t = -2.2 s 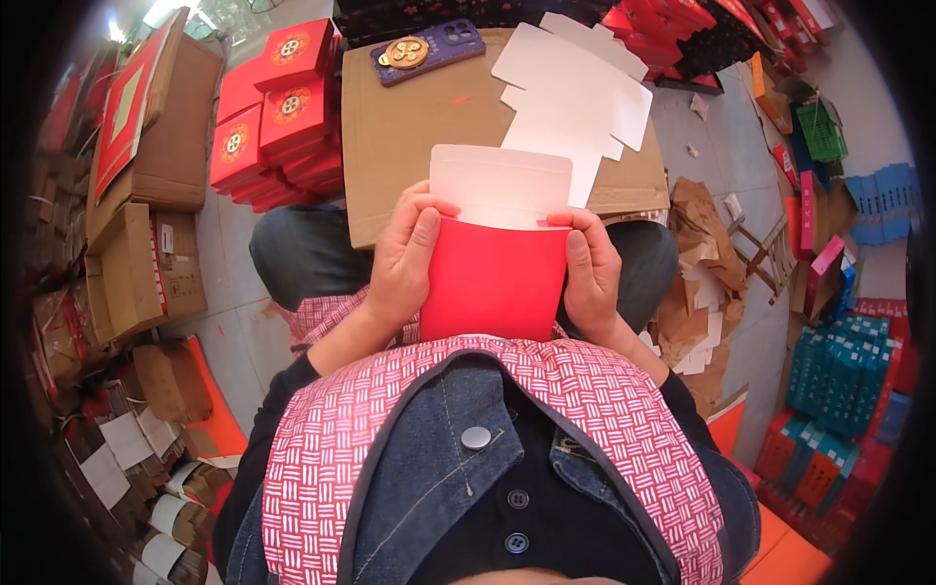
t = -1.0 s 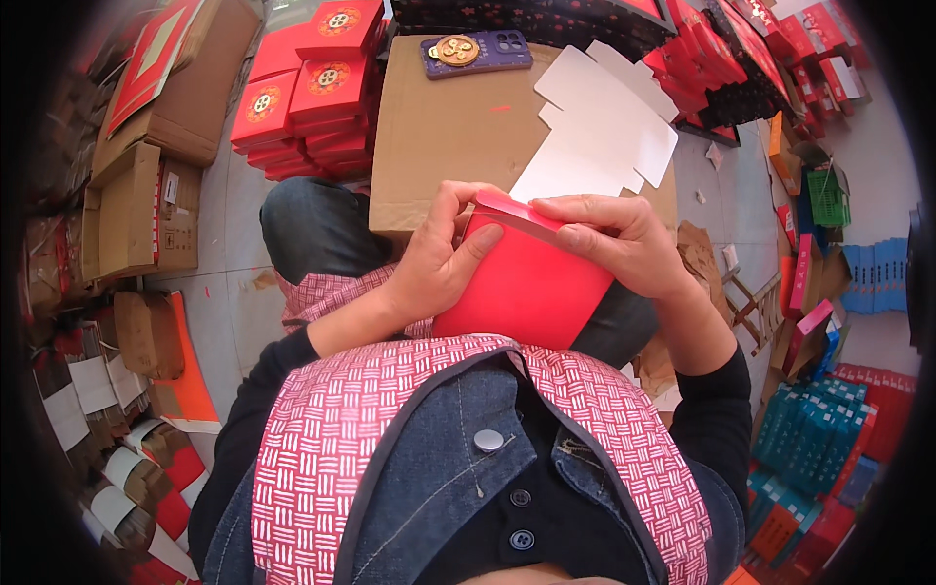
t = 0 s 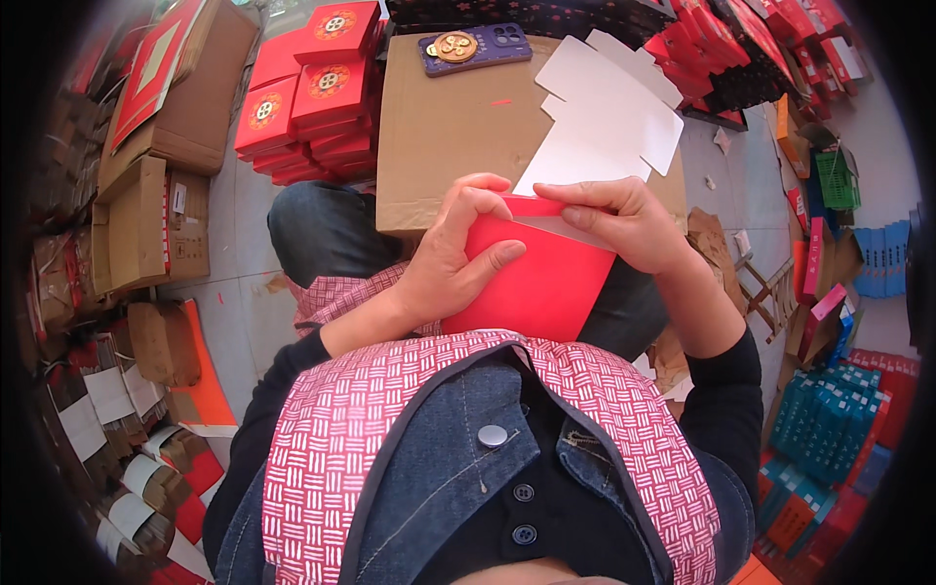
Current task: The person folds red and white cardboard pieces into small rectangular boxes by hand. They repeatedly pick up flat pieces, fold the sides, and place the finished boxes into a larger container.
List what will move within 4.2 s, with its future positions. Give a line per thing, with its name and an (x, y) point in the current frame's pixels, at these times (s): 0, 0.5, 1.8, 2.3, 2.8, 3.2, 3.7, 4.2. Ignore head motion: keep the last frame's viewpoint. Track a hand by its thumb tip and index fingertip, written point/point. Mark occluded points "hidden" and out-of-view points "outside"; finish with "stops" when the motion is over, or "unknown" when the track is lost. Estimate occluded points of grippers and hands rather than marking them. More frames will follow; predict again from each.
red box with gold emblem: (529, 272) (531, 277) (511, 269) (477, 138) (300, 90) (319, 71) stops
red and white folding carton: (603, 111) (603, 111) (603, 111) (603, 111) (603, 111) (603, 111) (610, 131) (600, 149)
left hand: (518, 250)/(507, 215) (516, 241)/(512, 207) (496, 235)/(481, 201) (396, 171)/(409, 141) (280, 101)/(278, 104) (284, 112)/(282, 116) (461, 193)/(466, 162) (514, 203)/(522, 194)
right hand: (566, 214)/(540, 191) (580, 209)/(550, 195) (593, 238)/(584, 202) (495, 186)/(496, 151) (514, 190)/(511, 167) (547, 262)/(565, 203) (575, 240)/(581, 224) (676, 433)/(667, 430)

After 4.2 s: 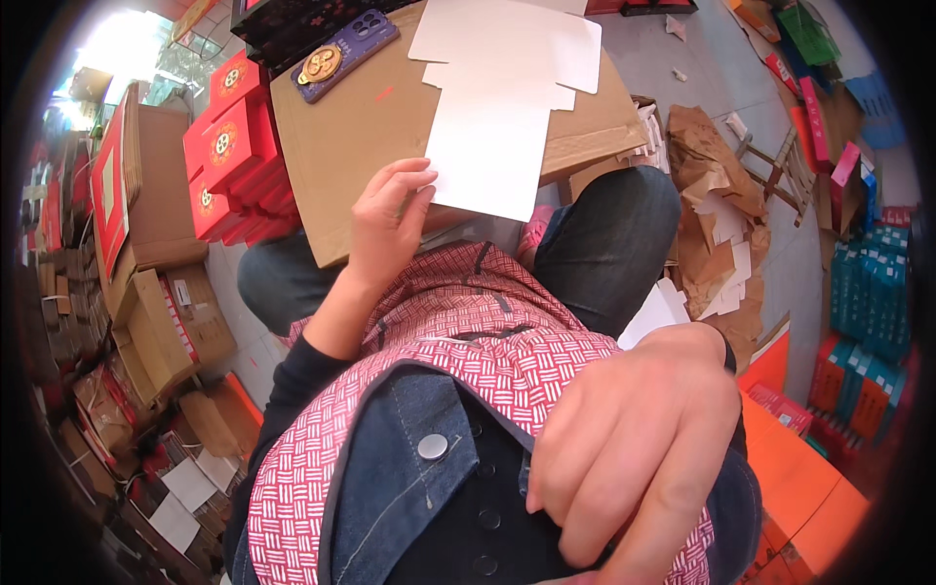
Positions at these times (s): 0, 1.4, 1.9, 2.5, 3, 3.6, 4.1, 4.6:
red and white folding carton: (497, 91) (527, 113) (500, 239) (483, 241) (427, 205) (330, 220) (332, 222) (329, 229)
red and white folding carton: hidden (483, 62) (483, 62) (483, 62) (483, 62) (488, 91) (490, 81) (481, 72)
left hand: (430, 187)/(432, 177) (413, 171)/(418, 162) (463, 213)/(467, 214) (451, 211)/(458, 216) (295, 264)/(302, 255) (187, 340)/(186, 320) (183, 342)/(179, 323) (191, 323)/(183, 307)
right hand: (613, 448)/(601, 443) (535, 167)/(513, 181) (523, 145)/(506, 171) (504, 166)/(492, 159) (543, 76)/(533, 86) (530, 227)/(525, 216) (517, 183)/(520, 185) (521, 154)/(519, 159)

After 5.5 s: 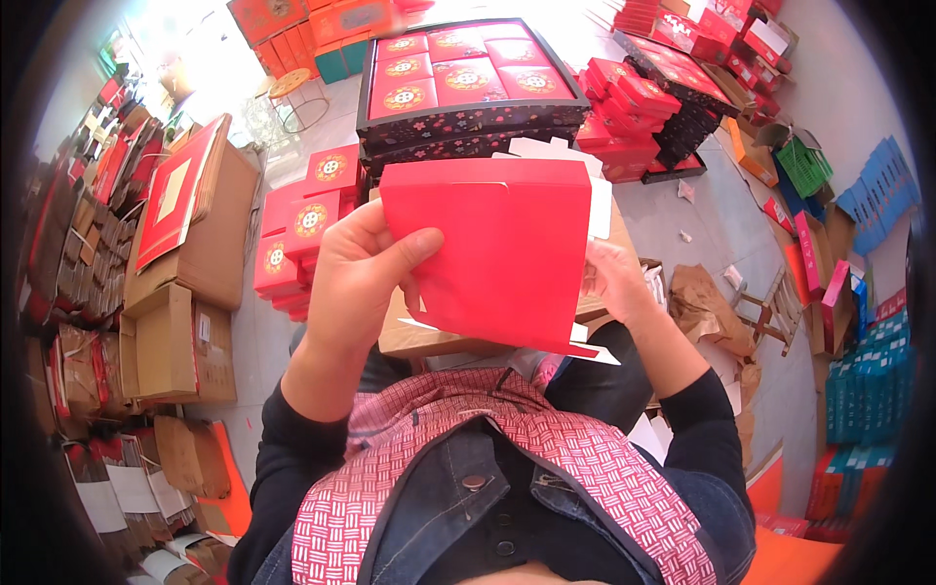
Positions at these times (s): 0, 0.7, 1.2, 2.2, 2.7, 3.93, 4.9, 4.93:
red and white folding carton: (490, 252) (544, 285) (532, 377) (552, 376) (546, 366) (527, 367) (496, 325) (496, 327)
left hand: (432, 234)/(439, 207) (475, 272)/(481, 244) (503, 360)/(507, 345) (531, 377)/(531, 325) (531, 362)/(526, 330) (512, 335)/(520, 334) (457, 283)/(450, 248) (454, 280)/(454, 252)
right hand: (581, 245)/(566, 270) (609, 282)/(544, 285) (570, 306)/(538, 324) (585, 339)/(560, 317) (577, 330)/(551, 310) (576, 355)/(541, 324) (549, 276)/(540, 256) (546, 276)/(536, 260)

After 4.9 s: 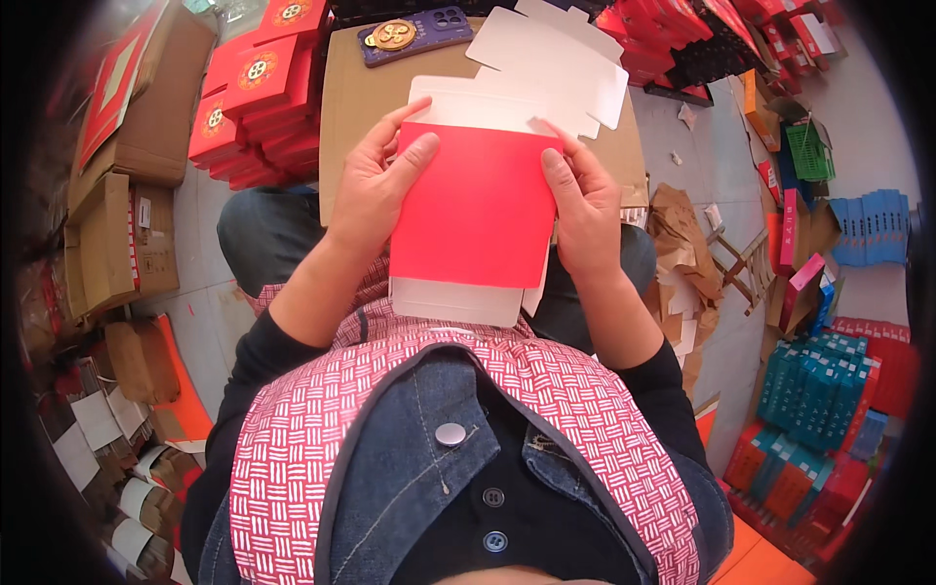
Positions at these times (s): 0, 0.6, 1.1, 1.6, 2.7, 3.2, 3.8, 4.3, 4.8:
red and white folding carton: (474, 206) (474, 221) (470, 219) (474, 226) (473, 228) (466, 226) (456, 225) (457, 228) (453, 232)
left hand: (427, 138)/(432, 103) (415, 136)/(440, 135) (418, 142)/(435, 146) (433, 152)/(447, 149) (437, 162)/(441, 144) (430, 157)/(435, 154) (441, 164)/(440, 155) (448, 178)/(444, 167) (450, 184)/(442, 177)
right hand: (552, 154)/(539, 132) (567, 150)/(553, 130) (538, 153)/(522, 157) (542, 136)/(532, 141) (500, 158)/(476, 150) (525, 162)/(512, 153) (535, 155)/(515, 143) (512, 152)/(502, 150) (507, 156)/(499, 158)

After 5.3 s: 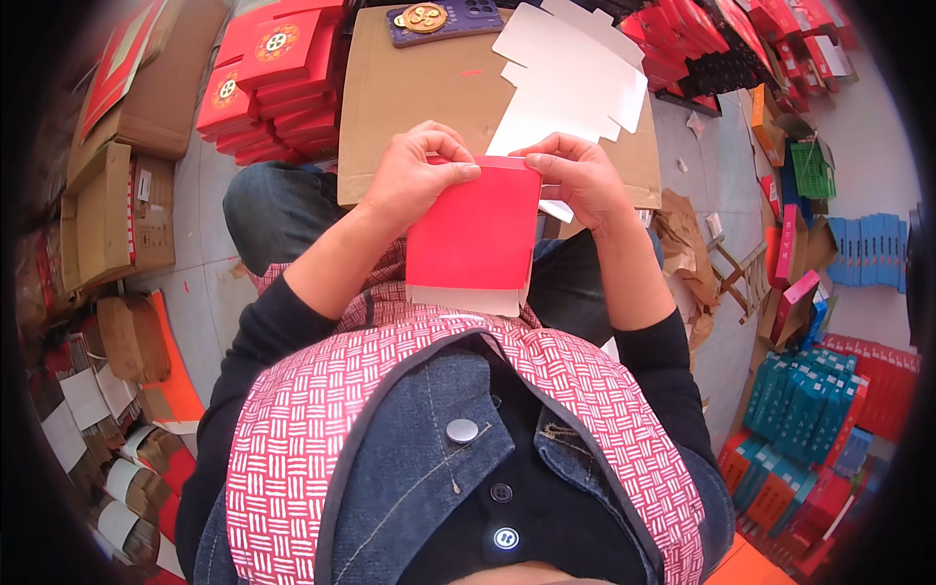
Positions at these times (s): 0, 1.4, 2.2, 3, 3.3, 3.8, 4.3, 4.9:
red and white folding carton: (472, 224) (461, 227) (442, 203) (439, 153) (463, 140) (516, 122) (508, 89) (554, 125)
small white packet: hidden hidden hidden hidden (604, 250) (687, 243) hidden hidden
left hand: (474, 173)/(468, 170) (512, 169)/(502, 165) (427, 116)/(449, 93) (415, 96)/(421, 88) (426, 95)/(439, 88) (445, 91)/(485, 82) (453, 130)/(427, 87) (512, 119)/(509, 56)
right hand: (532, 154)/(526, 156) (522, 169)/(504, 160) (563, 162)/(578, 128) (606, 226)/(613, 224) (612, 246)/(616, 245) (723, 242)/(717, 230) (533, 167)/(598, 121) (579, 163)/(625, 105)

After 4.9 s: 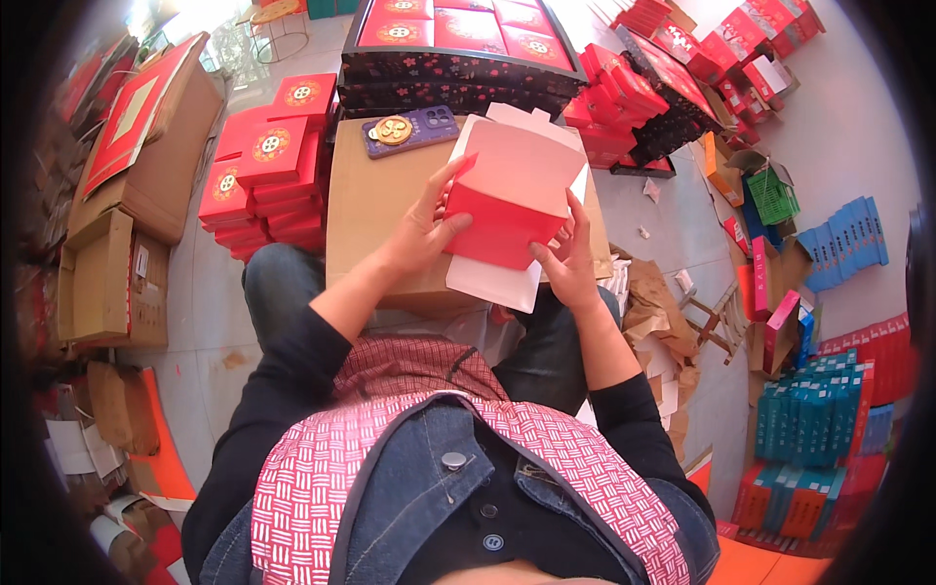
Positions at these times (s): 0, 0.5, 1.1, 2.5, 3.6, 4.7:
red and white folding carton: (506, 216) (540, 367) (539, 384) (560, 385) (557, 391) (558, 395)
left hand: (470, 215)/(463, 161) (546, 343)/(547, 299) (550, 368)/(539, 338) (565, 374)/(576, 316) (565, 365)/(564, 345) (571, 362)/(569, 348)
right hand: (532, 246)/(565, 188) (596, 350)/(600, 321) (598, 374)/(607, 357) (583, 351)/(576, 331) (606, 373)/(603, 361) (604, 372)/(597, 362)

